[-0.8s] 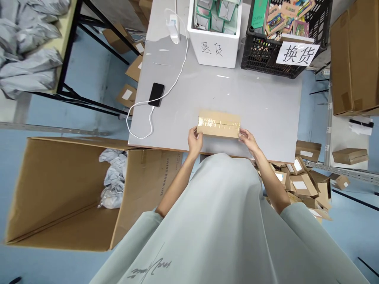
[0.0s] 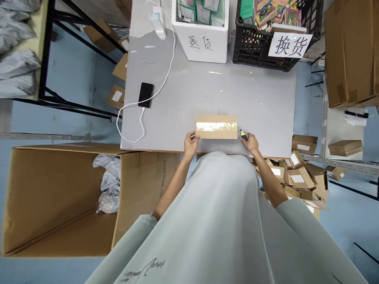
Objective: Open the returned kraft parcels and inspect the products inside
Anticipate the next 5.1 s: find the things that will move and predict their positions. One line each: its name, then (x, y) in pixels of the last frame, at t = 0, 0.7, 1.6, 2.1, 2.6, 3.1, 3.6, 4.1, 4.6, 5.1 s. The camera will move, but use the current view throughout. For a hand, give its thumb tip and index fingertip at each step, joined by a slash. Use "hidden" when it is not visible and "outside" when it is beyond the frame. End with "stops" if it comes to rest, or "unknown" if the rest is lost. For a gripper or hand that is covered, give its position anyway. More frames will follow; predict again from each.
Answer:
small kraft cardboard box: (216, 127) (222, 128) (223, 129) (224, 129) (226, 130) (227, 130) (228, 131) (200, 132) stops
yellow and black utility knife: (243, 135) (240, 121) (211, 130) (208, 132) (211, 132) (245, 127) (257, 128) (226, 136) (231, 139) (225, 140)
left hand: (200, 134)/(196, 133) (209, 137)/(202, 125) (211, 138)/(208, 125) (212, 139)/(208, 125) (213, 139)/(210, 125) (214, 138)/(212, 125) (214, 137)/(212, 124) (217, 139)/(214, 125) (212, 135)/(212, 123) (212, 137)/(210, 126)
right hand: (243, 138)/(246, 134) (237, 124)/(237, 121) (213, 131)/(214, 130) (204, 133)/(208, 133) (211, 136)/(212, 135) (246, 126)/(246, 129) (257, 129)/(253, 128) (229, 138)/(224, 135) (230, 141)/(227, 140) (223, 140)/(220, 136)

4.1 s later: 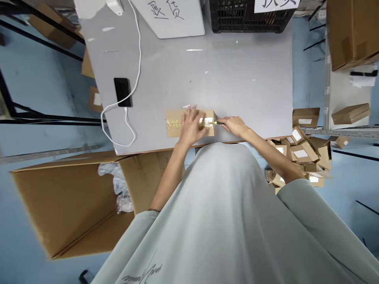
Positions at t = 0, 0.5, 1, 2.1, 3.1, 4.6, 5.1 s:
small kraft cardboard box: (190, 123) (191, 123) (190, 125) (191, 126) (195, 127) (193, 127) (200, 125)
yellow and black utility knife: (220, 123) (226, 126) (220, 127) (222, 131) (226, 123) (217, 110) (229, 127)
left hand: (210, 128)/(204, 113) (205, 124)/(202, 111) (205, 127)/(201, 114) (205, 126)/(201, 115) (207, 122)/(208, 120) (216, 134)/(211, 120) (203, 129)/(191, 114)
right hand: (223, 124)/(218, 122) (226, 128)/(222, 127) (217, 128)/(214, 124) (216, 130)/(213, 129) (217, 123)/(222, 125) (206, 111)/(214, 111) (222, 117)/(224, 124)

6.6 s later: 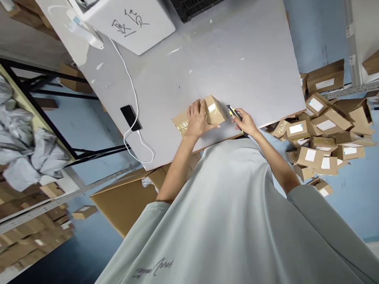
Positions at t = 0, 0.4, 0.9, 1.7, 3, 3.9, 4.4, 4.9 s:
yellow and black utility knife: (236, 117) (230, 114) (230, 110) (234, 117) (239, 113) stops
left hand: (221, 121)/(205, 99) (210, 111)/(203, 99) (207, 112)/(201, 102) (207, 110)/(203, 102) (186, 117)/(183, 113) (178, 126)/(167, 114) (211, 138)/(195, 124) (215, 135)/(195, 117)
right hand: (229, 115)/(232, 113) (222, 113)/(223, 111) (221, 108)/(219, 109) (226, 119)/(224, 119) (222, 120)/(216, 118) (218, 120)/(220, 115) (232, 113)/(230, 106) (218, 121)/(203, 111)

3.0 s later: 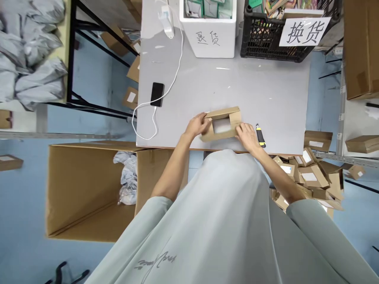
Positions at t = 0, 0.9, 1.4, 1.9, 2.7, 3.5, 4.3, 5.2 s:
small kraft cardboard box: (221, 125) (223, 124) (225, 125) (224, 125) (223, 123) (201, 100) (291, 118) (295, 115)
white foam wrapping sheet: (222, 125) (222, 125) (222, 125) (221, 128) (250, 107) (235, 126) (241, 120) (240, 124)
left hand: (210, 119)/(207, 115) (199, 123)/(195, 109) (221, 145)/(214, 128) (223, 144)/(215, 123) (221, 142)/(218, 135) (201, 126)/(200, 126) (261, 121)/(268, 117) (222, 132)/(219, 129)
right hand: (238, 135)/(233, 131) (238, 133)/(239, 130) (248, 133)/(248, 127) (232, 134)/(223, 121) (252, 122)/(264, 104) (233, 133)/(243, 120) unknown

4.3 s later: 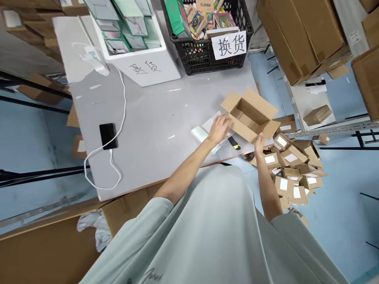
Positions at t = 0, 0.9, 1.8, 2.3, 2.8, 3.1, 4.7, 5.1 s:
white foam wrapping sheet: (206, 133) (208, 136) (208, 142) (203, 145) (196, 145) (196, 144) (184, 132) (197, 136)
green and pink product box: hidden (194, 144) (188, 149) (178, 152) (179, 151) (180, 149) (172, 151) (174, 150)
left hand: (225, 127)/(230, 122) (195, 150)/(192, 147) (190, 157)/(182, 150) (180, 157)/(174, 153) (182, 153)/(177, 147) (184, 154)/(175, 148) (195, 150)/(177, 136) (196, 139)/(193, 136)

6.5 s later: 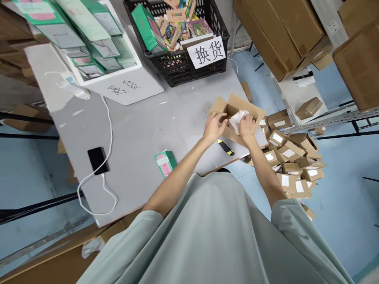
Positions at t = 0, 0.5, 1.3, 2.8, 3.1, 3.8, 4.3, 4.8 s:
green and pink product box: (166, 164) (167, 162) (180, 160) (181, 150) (192, 150) (190, 157) (186, 160) (191, 162)
left hand: (225, 121)/(227, 116) (180, 168)/(161, 167) (183, 175)/(173, 160) (194, 170)/(182, 159) (188, 168)/(187, 158) (197, 174)/(187, 163) (195, 177)/(184, 167) (191, 182)/(190, 170)
right hand: (237, 121)/(240, 118) (222, 128)/(224, 124) (184, 149)/(187, 144) (186, 161)/(192, 139) (188, 149)/(194, 128) (186, 151)/(190, 134) (184, 151)/(187, 136) (189, 150)/(189, 138)

